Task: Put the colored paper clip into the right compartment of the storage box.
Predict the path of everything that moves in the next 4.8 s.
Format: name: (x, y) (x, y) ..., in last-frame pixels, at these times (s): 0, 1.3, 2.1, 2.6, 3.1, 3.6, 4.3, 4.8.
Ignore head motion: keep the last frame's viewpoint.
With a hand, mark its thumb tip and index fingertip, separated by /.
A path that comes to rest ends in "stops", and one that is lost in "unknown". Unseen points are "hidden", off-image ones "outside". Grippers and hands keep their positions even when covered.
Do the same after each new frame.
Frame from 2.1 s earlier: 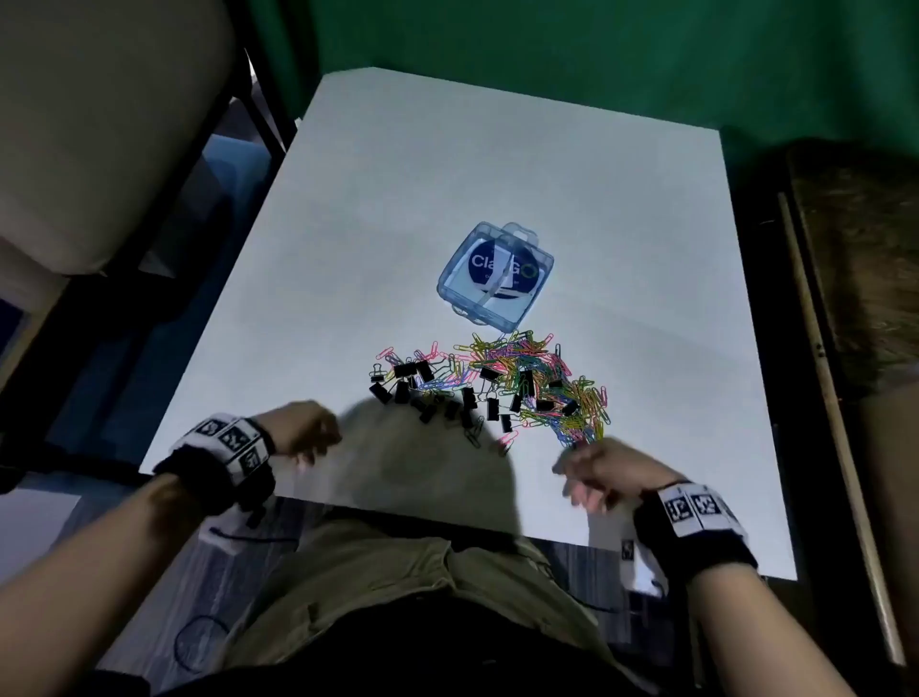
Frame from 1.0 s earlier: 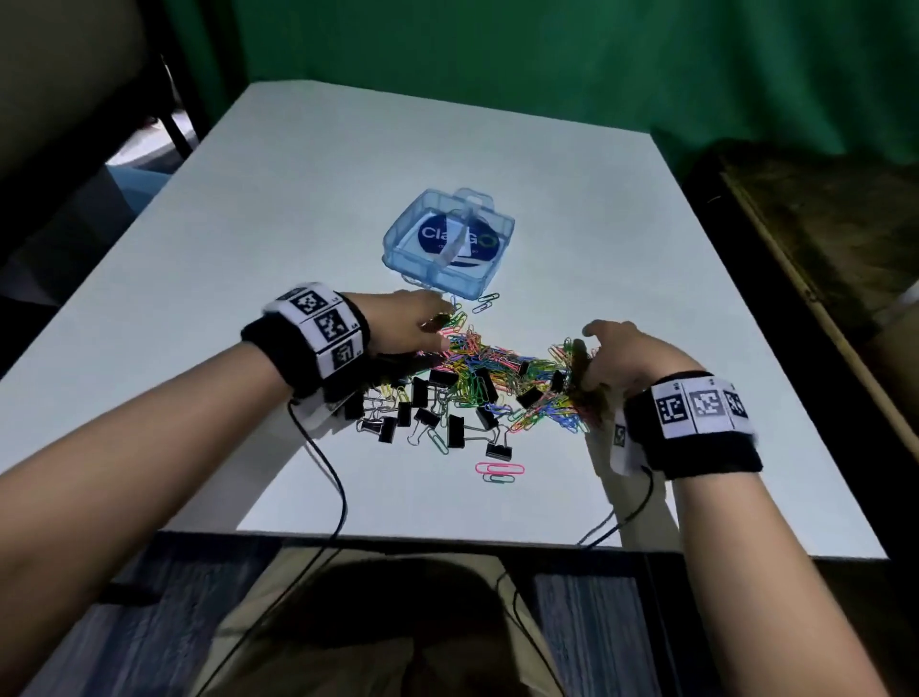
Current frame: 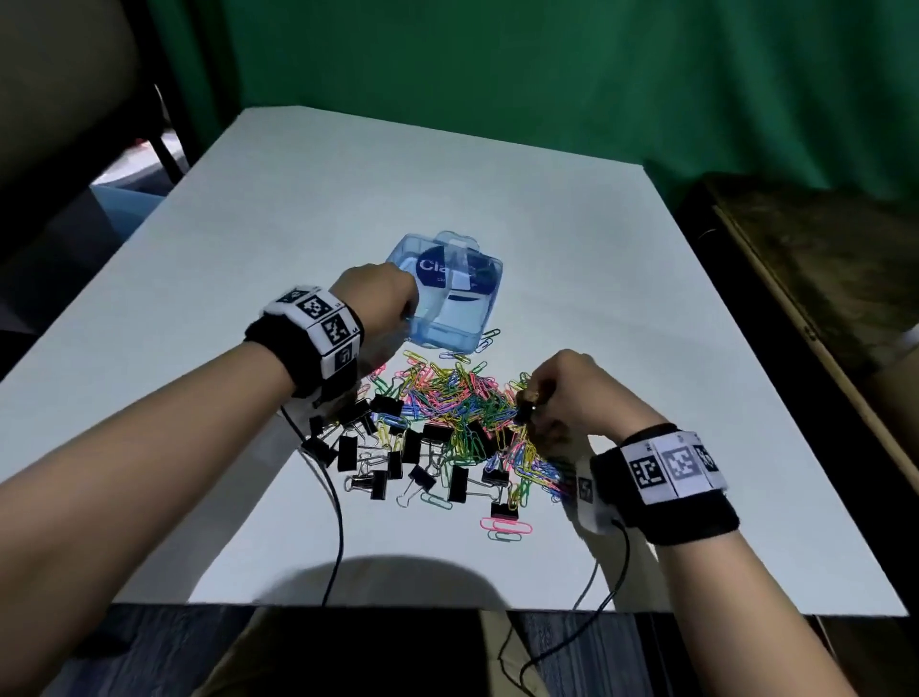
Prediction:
pile of colored paper clips: (462, 410) (462, 410) (462, 410) (462, 410) (462, 410) (462, 410) (470, 426) (439, 423)
small pinch of colored paper clips: hidden hidden hidden (526, 380) (483, 299) (469, 318) stops
left hand: (406, 322)/(407, 321) (501, 441)/(506, 413) (433, 313)/(415, 269) (383, 301)/(369, 279) (387, 304)/(376, 278) (434, 338)/(428, 333) (445, 447)/(444, 417) (446, 434)/(452, 410)
right hand: (542, 417)/(530, 406) (516, 362)/(511, 359) (522, 442)/(493, 398) (531, 396)/(528, 388) (491, 304)/(493, 300) (547, 412)/(535, 394) (497, 449)/(494, 428) (513, 390)/(513, 383)

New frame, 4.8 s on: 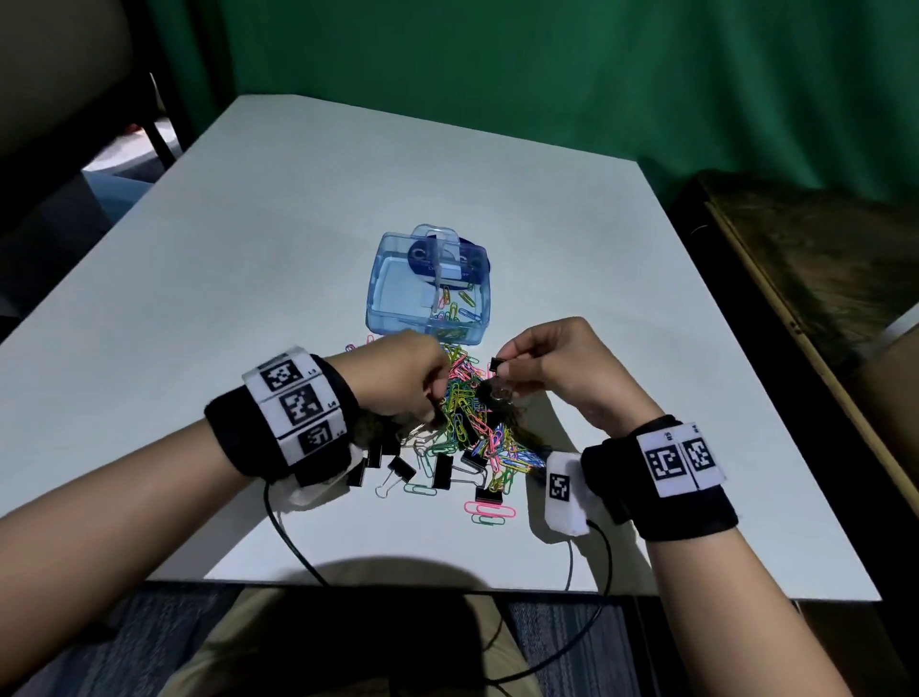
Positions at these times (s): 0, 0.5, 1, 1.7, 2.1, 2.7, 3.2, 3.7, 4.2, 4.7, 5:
pile of colored paper clips: (467, 414) (467, 414) (467, 414) (467, 414) (467, 414) (467, 414) (467, 414) (467, 414) (479, 429) (471, 429) (476, 444)
clump of colored paper clips: hidden hidden hidden (421, 391) (417, 383) (467, 310) (457, 303) stops
black binder clip: (498, 368) (520, 344) (542, 351) (571, 360) stops
left hand: (432, 418)/(438, 395) (467, 366)/(472, 335) (447, 416)/(456, 389) (404, 407)/(403, 381) (382, 283)/(365, 265) (371, 306)/(371, 265) (373, 305)/(370, 266) (379, 302)/(359, 276) (473, 449)/(459, 418) (463, 444)/(457, 416) (474, 450)/(470, 414)
right hand: (499, 375)/(499, 368) (519, 345)/(528, 338) (533, 341)/(535, 327) (444, 401)/(440, 375) (438, 403)/(423, 382) (474, 312)/(476, 304) (473, 285)/(470, 285) (487, 303)/(461, 286) (507, 465)/(504, 427) (485, 443)/(479, 412) (486, 432)/(484, 417)

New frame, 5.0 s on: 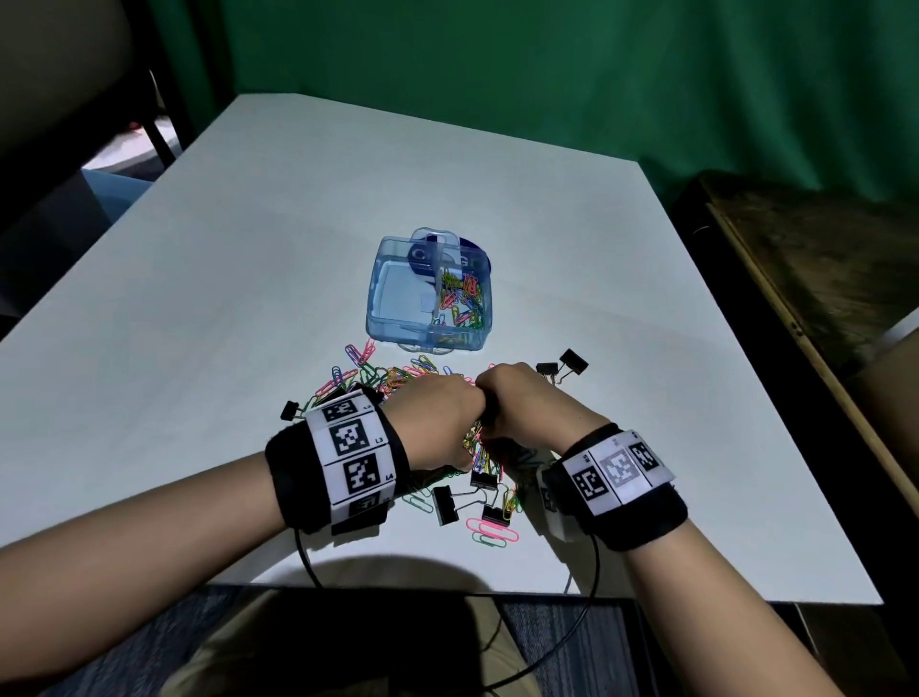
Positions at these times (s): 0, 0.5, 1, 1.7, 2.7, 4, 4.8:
pile of colored paper clips: (478, 446) (485, 424) (453, 419) stops
large black binder clip: hidden hidden (456, 366) (456, 355) (551, 338) hidden hidden
left hand: (475, 451)/(471, 415) (461, 438)/(464, 408) (462, 370)/(464, 357) (464, 376)/(467, 328) (434, 362)/(427, 367) (462, 389)/(453, 381) (456, 394)/(461, 379)
right hand: (487, 433)/(485, 418) (510, 411)/(505, 401) (482, 426)/(489, 398) (466, 363)/(470, 358) (563, 343)/(559, 338) (543, 389)/(530, 380) (550, 391)/(537, 375)

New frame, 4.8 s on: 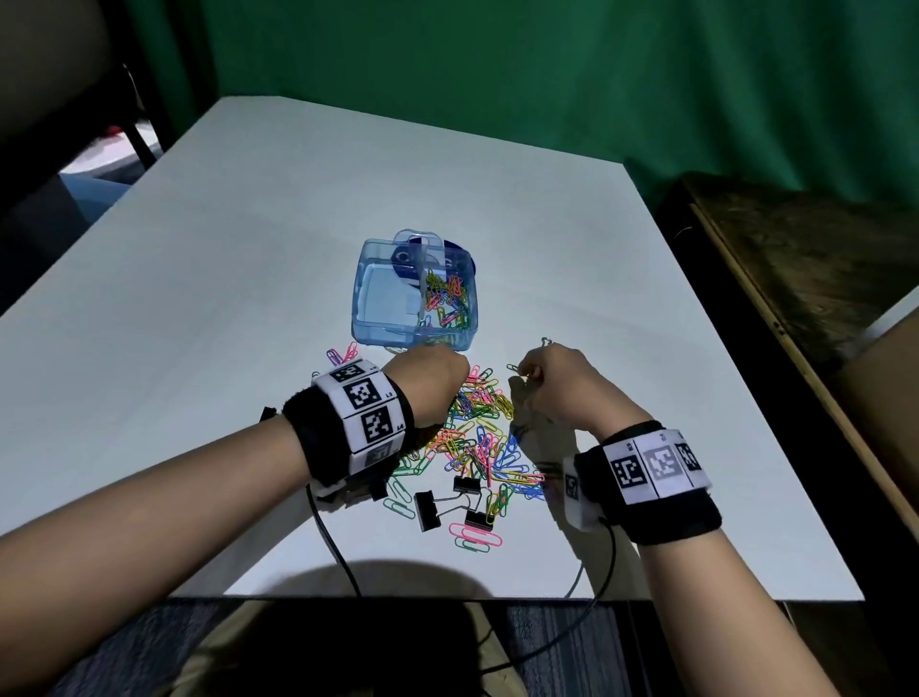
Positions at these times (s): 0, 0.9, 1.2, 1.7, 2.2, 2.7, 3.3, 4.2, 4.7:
pile of colored paper clips: (471, 428) (471, 428) (471, 428) (471, 428) (430, 424) (386, 411) stops
bunch of colored paper clips: hidden hidden hidden hidden hidden (434, 406) (487, 286) hidden hidden
small black binder clip: hidden (447, 374) (456, 386) (522, 374) stops
left hand: (439, 397)/(444, 382) (435, 383)/(441, 350) (446, 381)/(457, 355) (454, 410)/(459, 382) (429, 344)/(427, 340) (362, 314)/(345, 291) (362, 311)/(366, 269) (361, 312)/(357, 272) (360, 312)/(358, 272)
right hand: (533, 393)/(520, 377) (461, 381)/(457, 351) (465, 394)/(459, 382) (551, 459)/(552, 418) (478, 430)/(479, 392) (447, 430)/(445, 413) (476, 298)/(480, 289) (442, 409)/(404, 390) (446, 409)/(408, 399)

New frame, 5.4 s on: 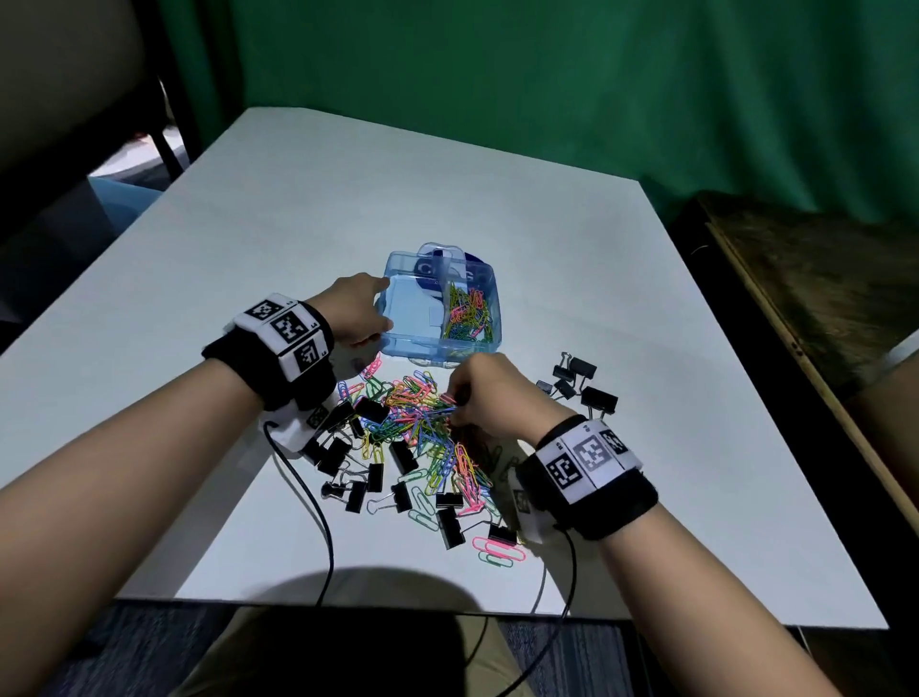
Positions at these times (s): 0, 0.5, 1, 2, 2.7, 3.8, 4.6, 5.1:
bunch of colored paper clips: (449, 404) (484, 306) hidden hidden hidden hidden hidden hidden
small black binder clip: hidden hidden hidden (489, 441) (510, 434) (540, 429) stops
black binder clip: hidden hidden hidden (464, 543) (464, 543) hidden (488, 432) (606, 456)
left hand: (388, 321)/(383, 280) (388, 321)/(383, 279) (366, 378)/(344, 337) (436, 504)/(471, 500) (466, 488)/(441, 462) (429, 473)/(433, 456) (452, 437)/(471, 385) (502, 477)/(505, 444)
right hand: (455, 418)/(453, 403) (488, 318)/(490, 307) (495, 403)/(497, 360) (479, 481)/(491, 458) (518, 432)/(526, 444) (410, 509)/(456, 499) (492, 424)/(494, 418) (615, 450)/(612, 437)

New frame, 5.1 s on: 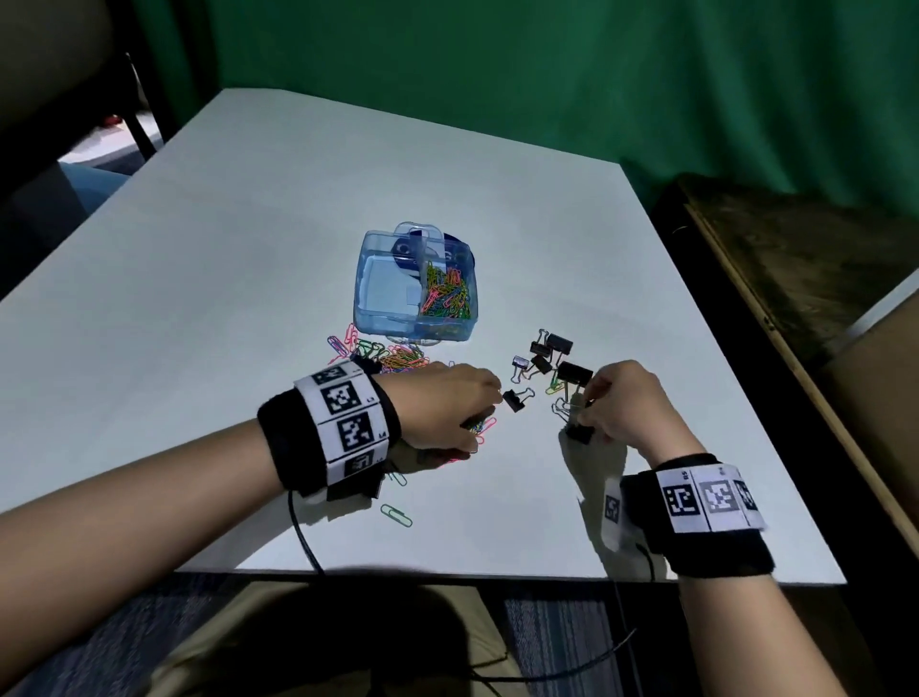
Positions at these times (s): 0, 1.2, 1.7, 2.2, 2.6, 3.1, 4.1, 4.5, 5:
pile of colored paper clips: (405, 358) (405, 358) (402, 391) (418, 405) stops
bunch of colored paper clips: hidden hidden hidden (439, 384) (447, 284) hidden hidden hidden hidden
black binder clip: (577, 424) (588, 405) (588, 405) (588, 405) (588, 405) (588, 405) (588, 405) (588, 405) hidden
black binder clip: hidden hidden hidden hidden hidden hidden (348, 384) (427, 380) (520, 327)
left hand: (477, 446)/(481, 416) (358, 367)/(346, 347) (374, 370)/(363, 362) (359, 296)/(344, 259) (349, 297)/(358, 255) (350, 296)/(361, 256) (311, 383)/(304, 362) (342, 409)/(359, 380) (362, 376)/(369, 371)
right hand: (589, 420)/(585, 408) (485, 448)/(472, 453) (432, 441)/(413, 382) (438, 385)/(439, 370) (453, 276)/(458, 264) (445, 314)/(433, 325) (404, 395)/(362, 388) (422, 395)/(407, 383) (524, 339)/(505, 328)

